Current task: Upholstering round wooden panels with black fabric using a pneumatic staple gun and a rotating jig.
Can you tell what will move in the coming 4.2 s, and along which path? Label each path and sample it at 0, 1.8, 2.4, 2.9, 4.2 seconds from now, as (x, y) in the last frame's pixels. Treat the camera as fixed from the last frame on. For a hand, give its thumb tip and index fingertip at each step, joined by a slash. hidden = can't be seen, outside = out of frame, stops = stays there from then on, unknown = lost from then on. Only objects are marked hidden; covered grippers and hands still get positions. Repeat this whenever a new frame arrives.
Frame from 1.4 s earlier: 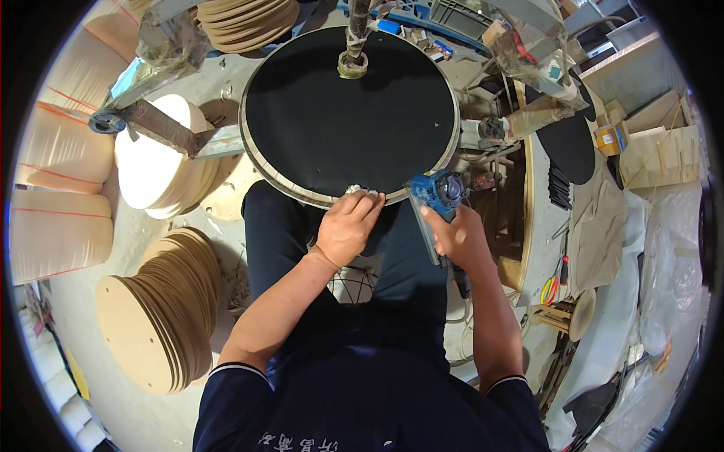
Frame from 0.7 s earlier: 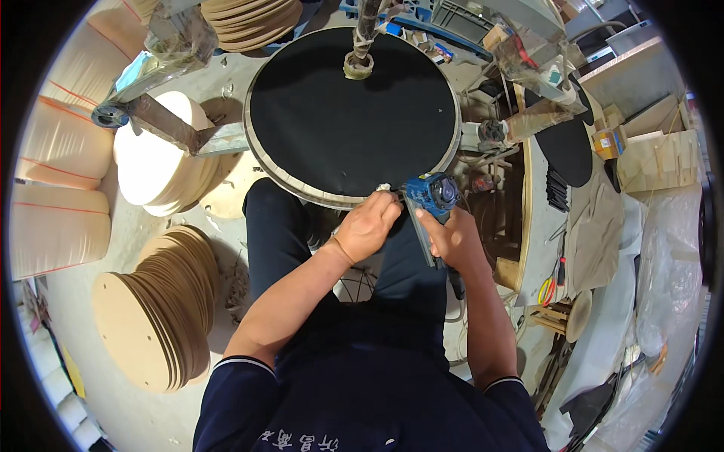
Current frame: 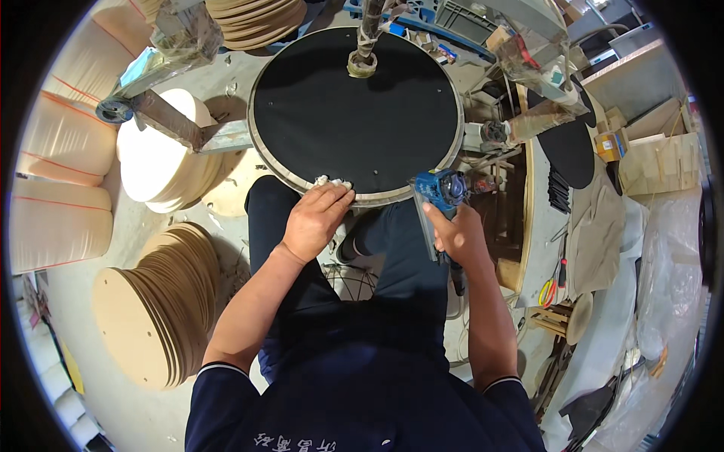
blue pneumatic staple gun: (441, 205) (465, 239) (473, 209) (470, 182) (432, 203)
left hand: (345, 210)/(352, 193) (358, 199)/(367, 187) (365, 210)/(369, 191) (363, 209)/(369, 193) (378, 209)/(388, 189)
right hand: (426, 206)/(438, 224) (451, 241)/(450, 248) (459, 210)/(465, 237) (456, 183)/(469, 199) (417, 207)/(429, 223)

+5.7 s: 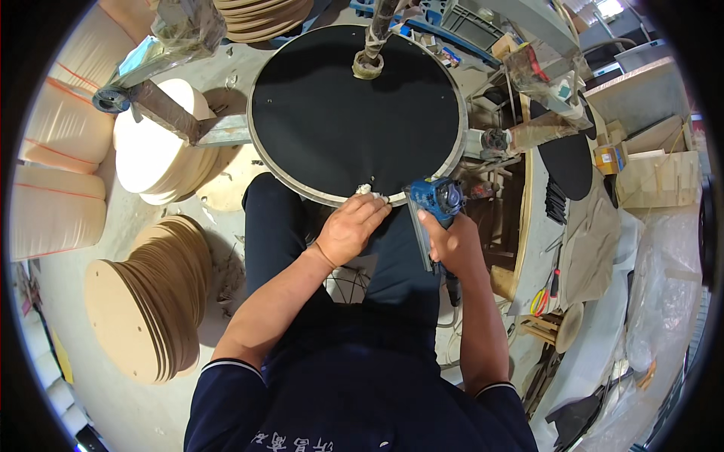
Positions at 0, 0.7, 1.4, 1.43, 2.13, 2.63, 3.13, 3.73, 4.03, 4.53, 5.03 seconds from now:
blue pneumatic staple gun: (436, 210) (460, 224) (463, 239) (464, 240) (460, 233) (461, 206) (451, 205) (425, 215) (427, 215) (435, 215) (435, 215)
left hand: (374, 224)/(389, 206) (325, 198)/(326, 172) (354, 196)/(360, 183) (354, 197)/(361, 183) (359, 205)/(366, 195) (350, 218)/(365, 197) (355, 218)/(370, 199) (372, 220)/(386, 198) (377, 223)/(389, 209) (381, 208)/(390, 200) (338, 215)/(357, 199)
right hand: (421, 214)/(429, 229) (444, 223)/(451, 251) (447, 236)/(451, 261) (447, 236)/(451, 261) (445, 235)/(449, 257) (448, 206)/(459, 232) (437, 208)/(447, 229) (414, 222)/(419, 225) (414, 221)/(420, 226) (422, 217)/(431, 232) (421, 216)/(429, 237)

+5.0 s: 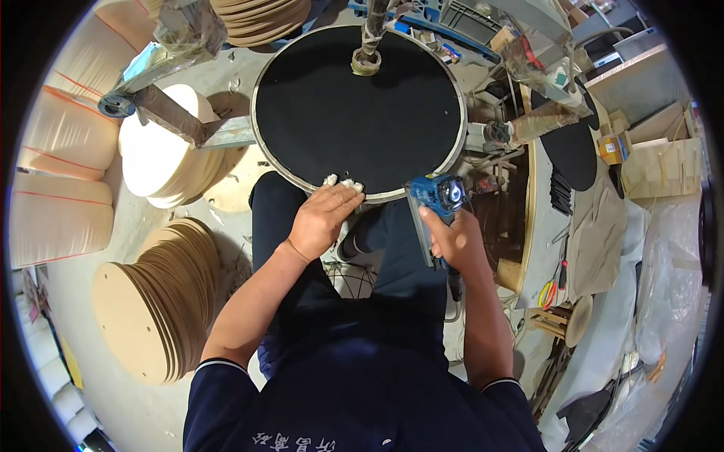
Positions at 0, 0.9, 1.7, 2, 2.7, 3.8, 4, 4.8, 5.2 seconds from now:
blue pneumatic staple gun: (438, 207) (455, 212) (463, 232) (467, 236) (469, 228) (464, 236) (463, 227) (469, 202) (466, 192)
left hand: (343, 211)/(360, 194) (369, 213)/(386, 208) (353, 193)/(355, 178) (363, 197)/(370, 183) (371, 195)/(378, 186) (363, 203)/(370, 192) (362, 194)/(368, 185) (357, 211)/(372, 192) (356, 213)/(371, 194)
right hand: (424, 208)/(433, 229) (437, 212)/(446, 234) (448, 232)/(452, 250) (452, 237)/(455, 256) (453, 233)/(455, 255) (450, 237)/(454, 256) (449, 230)/(453, 252) (457, 203)/(464, 230) (453, 194)/(465, 214)

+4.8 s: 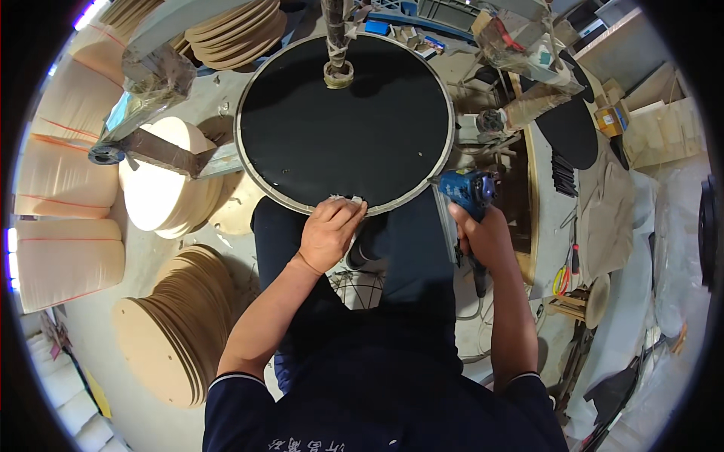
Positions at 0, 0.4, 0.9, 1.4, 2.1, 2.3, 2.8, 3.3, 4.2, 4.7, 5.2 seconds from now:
blue pneumatic staple gun: (466, 202) (463, 191) (456, 195) (432, 209) (427, 212) (441, 215) (435, 219) (438, 210) (446, 215) (535, 251) (550, 255)
left hand: (354, 224)/(367, 203) (354, 226)/(366, 206) (357, 226)/(369, 205) (373, 223)/(384, 201) (378, 220)/(387, 207) (373, 197)/(375, 186) (348, 210)/(348, 194) (360, 220)/(364, 204) (357, 220)/(368, 207) (304, 199)/(292, 169) (320, 220)/(295, 191)
right hand: (453, 205)/(464, 231) (449, 195)/(464, 214) (441, 201)/(457, 219) (421, 217)/(430, 222) (413, 219)/(429, 234) (428, 218)/(441, 239) (421, 225)/(431, 242) (423, 216)/(435, 231) (432, 219)/(444, 235) (529, 249)/(539, 242) (539, 265)/(557, 257)

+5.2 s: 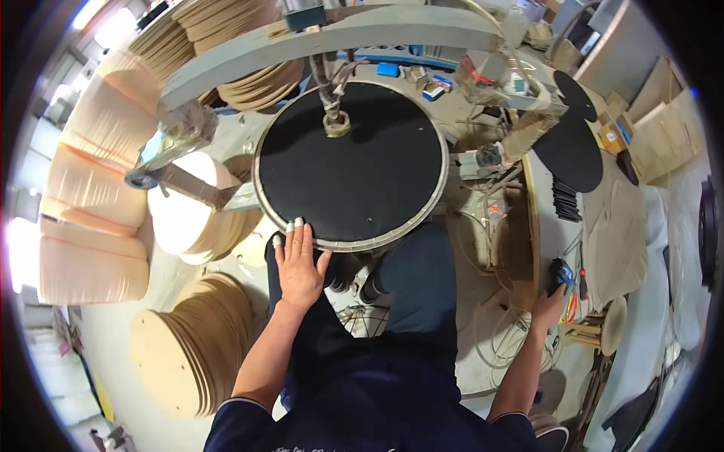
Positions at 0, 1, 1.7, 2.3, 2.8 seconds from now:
left hand: (328, 251)/(307, 224) (323, 266)/(313, 248) (272, 173)/(257, 164) (288, 171)/(274, 159) (288, 167)/(275, 157)
right hand: (548, 294)/(566, 284) (451, 274)/(468, 257) (449, 229)/(459, 215) (441, 139)/(450, 138) (451, 122)/(454, 134)

